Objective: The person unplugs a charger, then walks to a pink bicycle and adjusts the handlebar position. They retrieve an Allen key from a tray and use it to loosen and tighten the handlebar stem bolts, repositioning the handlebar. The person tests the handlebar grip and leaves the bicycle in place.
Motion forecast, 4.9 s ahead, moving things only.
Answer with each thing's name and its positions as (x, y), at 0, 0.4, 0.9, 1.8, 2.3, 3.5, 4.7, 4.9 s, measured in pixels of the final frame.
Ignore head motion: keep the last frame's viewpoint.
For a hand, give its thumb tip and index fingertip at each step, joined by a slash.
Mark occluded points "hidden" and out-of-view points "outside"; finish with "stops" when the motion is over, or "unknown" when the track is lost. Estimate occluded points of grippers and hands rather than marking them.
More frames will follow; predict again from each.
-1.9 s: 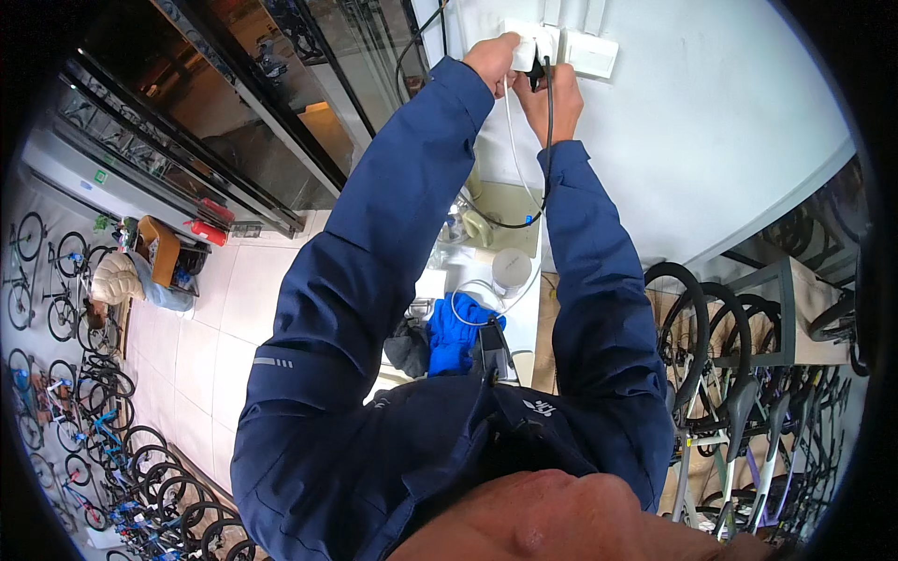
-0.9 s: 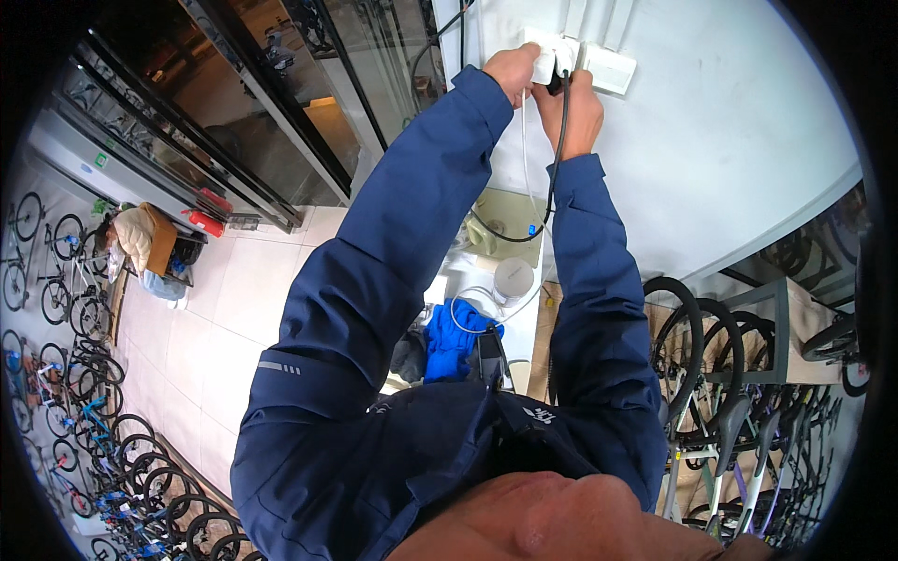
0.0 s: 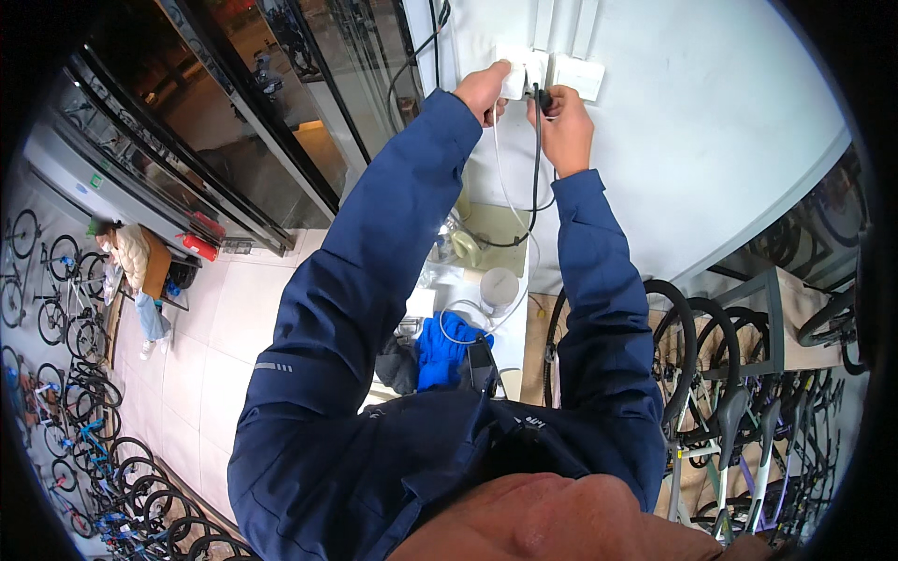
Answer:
white charger adapter: (512, 81) (512, 83) (515, 82) (525, 117) (529, 111) hidden hidden hidden
black power plug with cord: (543, 100) (565, 95) (559, 91) (561, 92) (562, 92) hidden hidden hidden
white charging cable: (535, 264) (535, 264) (535, 264) (559, 269) (548, 250) (565, 300) (527, 320) (519, 322)
left hand: (508, 63)/(511, 88) (508, 63)/(511, 88) (510, 62)/(514, 89) (501, 106)/(533, 124) (509, 102)/(538, 122) (295, 333)/(311, 335) (443, 374)/(446, 373) (449, 338)/(449, 327)
right hand: (530, 104)/(548, 93) (551, 93)/(565, 74) (544, 88)/(561, 80) (548, 89)/(564, 80) (552, 92)/(567, 82) (583, 298)/(589, 302) (513, 329)/(516, 325) (509, 324)/(513, 320)

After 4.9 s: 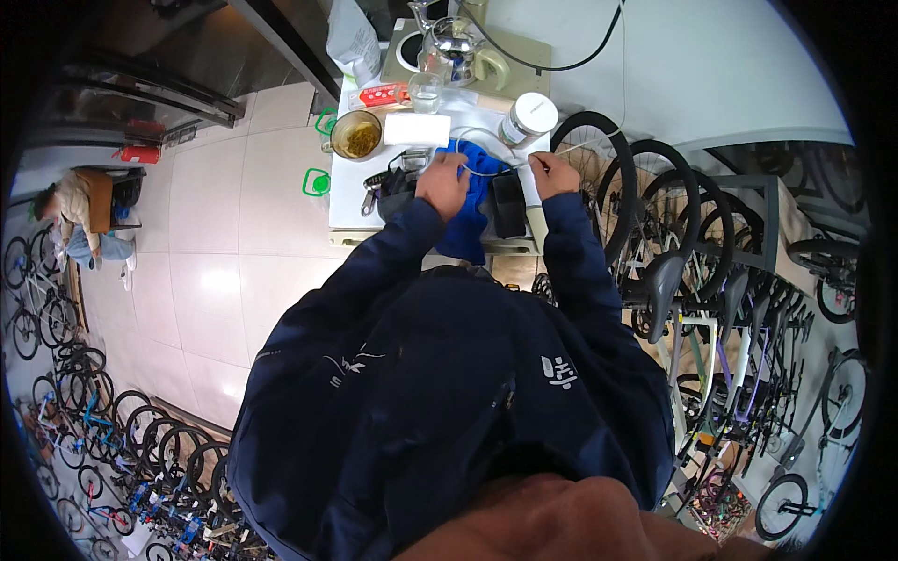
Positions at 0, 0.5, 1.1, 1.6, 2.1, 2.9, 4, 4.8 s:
white charging cable: (547, 156) (543, 153) (538, 208) (607, 211) (590, 203) (572, 217) (569, 226) (570, 190)
dark gray power bank: (508, 203) (508, 203) (508, 203) (502, 196) (533, 207) (521, 211) (522, 226) (504, 201)
left hand: (465, 172)/(464, 159) (476, 129)/(475, 127) (512, 216)/(509, 202) (518, 207)/(477, 193) (519, 225)/(530, 179) (511, 231)/(525, 188) (507, 245)/(524, 201) (501, 223)/(495, 183)
right hand: (529, 158)/(532, 155) (529, 213)/(530, 207) (569, 198)/(561, 190) (635, 208)/(619, 195) (594, 215)/(597, 199) (568, 221)/(567, 209) (564, 234)/(563, 222) (569, 218)/(572, 204)

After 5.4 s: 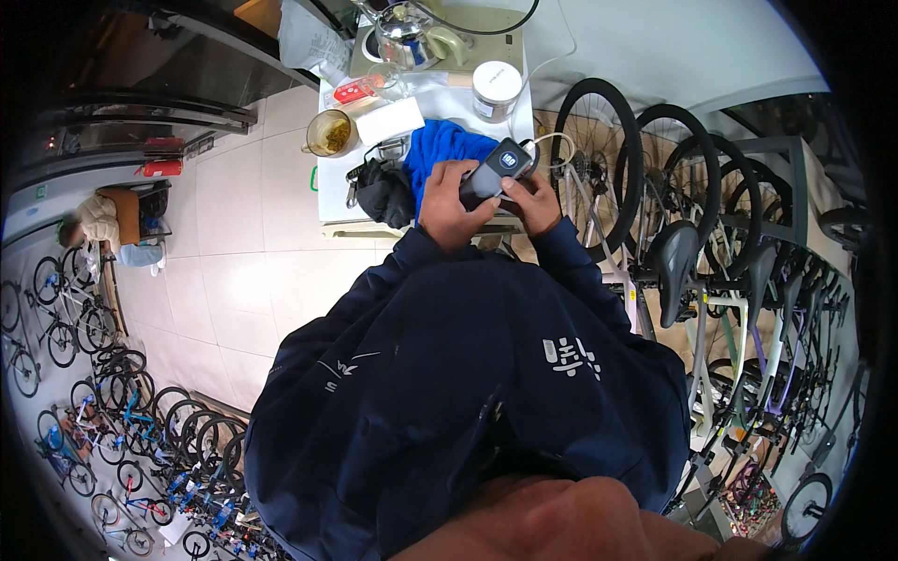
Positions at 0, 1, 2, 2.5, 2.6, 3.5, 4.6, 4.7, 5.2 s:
white charger adapter: hidden hidden hidden hidden hidden outside outside outside (491, 182)
white charging cable: (564, 140) (542, 152) (554, 156) (426, 136) (452, 137) (563, 88) (558, 101) (543, 107) (554, 148)
dark gray power bank: (495, 171) (482, 202) (444, 210) (334, 201) (349, 197) (433, 177) stops
left hand: (491, 202)/(475, 166) (483, 224)/(478, 196) (444, 225)/(433, 201) (319, 209)/(343, 192) (336, 204)/(357, 188) (447, 38)/(452, 37) outside (460, 7)/outside (477, 210)/(469, 160)
right hand: (506, 181)/(505, 166) (516, 171)/(515, 168) (528, 168)/(524, 164) (390, 141)/(384, 152) (401, 166)/(404, 186) unknown

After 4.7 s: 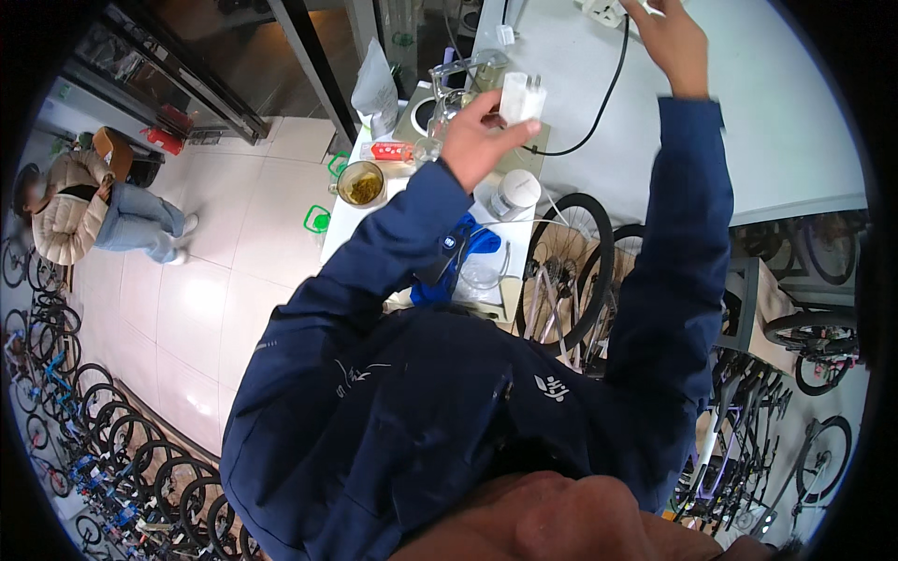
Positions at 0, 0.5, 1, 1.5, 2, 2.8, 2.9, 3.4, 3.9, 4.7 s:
white charger adapter: (522, 101) (494, 272) (482, 249) (485, 254) (485, 254) hidden hidden hidden hidden hidden
white charging cable: (554, 220) (543, 253) (538, 249) (539, 273) (539, 273) hidden hidden hidden hidden hidden
dark gray power bank: (441, 257) (441, 257) (442, 252) (397, 249) (427, 382) (383, 559) outside outside outside outside
left hand: (537, 129)/(522, 100) (475, 294)/(483, 250) (449, 275)/(426, 247) (398, 280)/(392, 248) (397, 394)/(420, 378) (372, 560)/(382, 557) outside outside outside outside/(646, 560)
right hand: outside (482, 285)/(498, 255) (483, 268)/(489, 243) (498, 280)/(510, 262) (394, 402)/(430, 393) (361, 555)/(365, 554) outside outside outside outside

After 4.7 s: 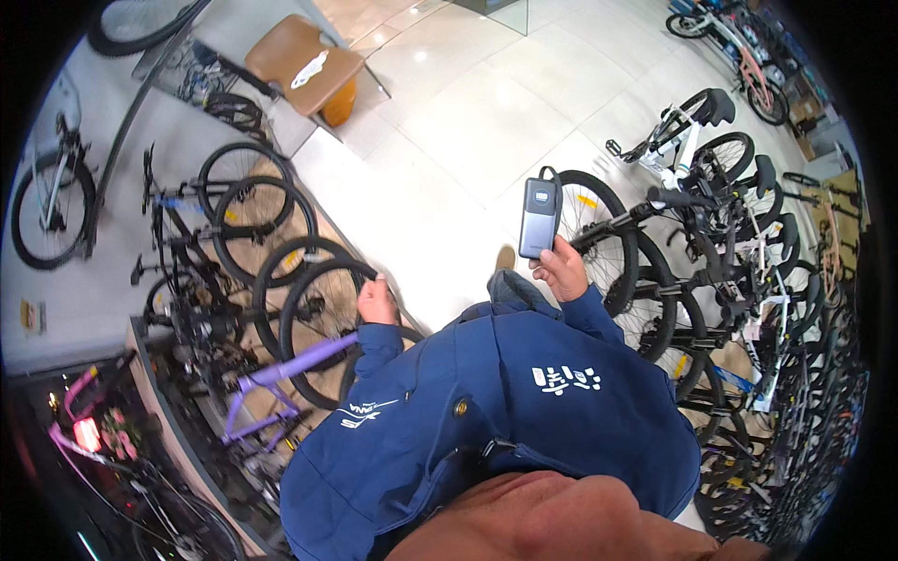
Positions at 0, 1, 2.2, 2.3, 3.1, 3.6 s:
dark gray power bank: (540, 217) (572, 17) (706, 27) (709, 28) (784, 82) (807, 106)
left hand: (379, 274)/(378, 296) (455, 26)/(447, 32) (711, 14)/(711, 21) (717, 17)/(716, 23) (788, 71)/(787, 75) (813, 101)/(811, 103)
right hand: (543, 250)/(534, 236) (565, 8)/(565, 12) (710, 20)/(714, 26) (716, 23)/(719, 28) (789, 82)/(791, 86) (807, 100)/(813, 110)

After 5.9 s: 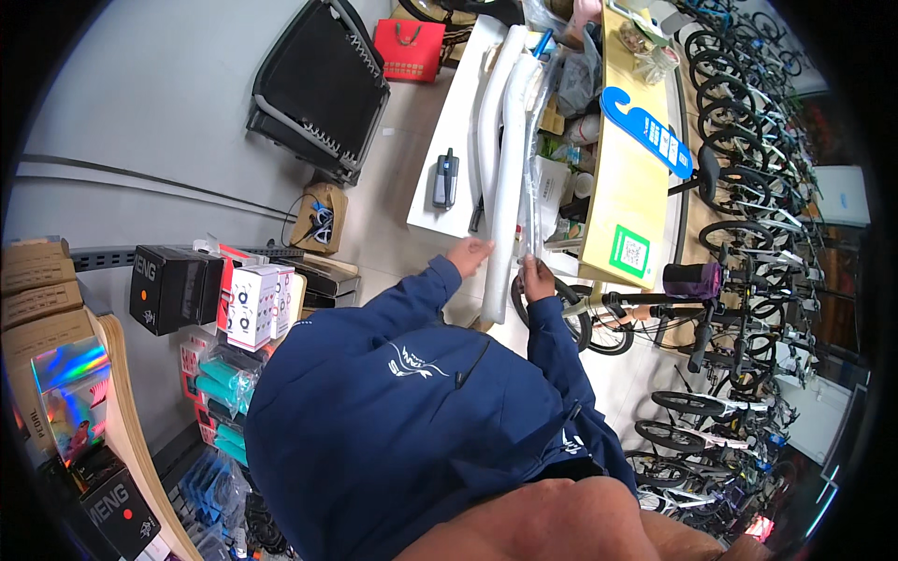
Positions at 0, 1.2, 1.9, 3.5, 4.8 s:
left hand: (493, 244)/(482, 245) (442, 264)/(436, 275) (457, 367)/(458, 379) (564, 480)/(570, 473) outside
right hand: (527, 254)/(519, 263) (540, 332)/(535, 332) (539, 311)/(544, 317) (498, 409)/(495, 401) (439, 489)/(447, 459)

